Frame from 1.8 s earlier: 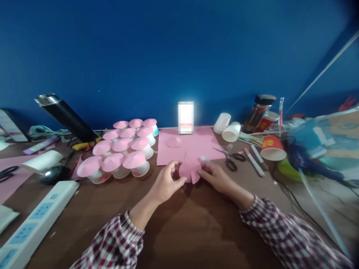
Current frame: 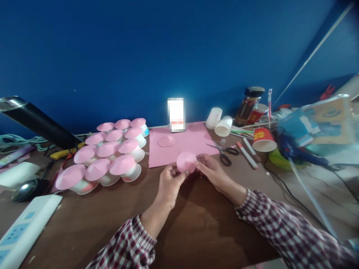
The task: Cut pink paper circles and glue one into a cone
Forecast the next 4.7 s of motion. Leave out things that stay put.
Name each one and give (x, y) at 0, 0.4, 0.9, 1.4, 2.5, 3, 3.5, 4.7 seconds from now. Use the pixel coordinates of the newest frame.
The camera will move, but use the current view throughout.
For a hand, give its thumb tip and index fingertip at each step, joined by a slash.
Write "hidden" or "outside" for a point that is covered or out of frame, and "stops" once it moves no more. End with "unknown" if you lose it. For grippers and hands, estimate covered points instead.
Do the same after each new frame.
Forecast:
left hand: (191, 169)/(184, 164) (190, 170)/(185, 161) (187, 167)/(182, 159) (184, 165)/(184, 162) (185, 167)/(176, 159) (189, 169)/(180, 158) (183, 166)/(180, 159) (184, 171)/(180, 163)
right hand: (194, 163)/(194, 161) (190, 173)/(190, 163) (189, 172)/(190, 162) (192, 168)/(191, 161) (189, 174)/(190, 159) (191, 170)/(192, 156) (191, 170)/(192, 156) (169, 139)/(170, 128)

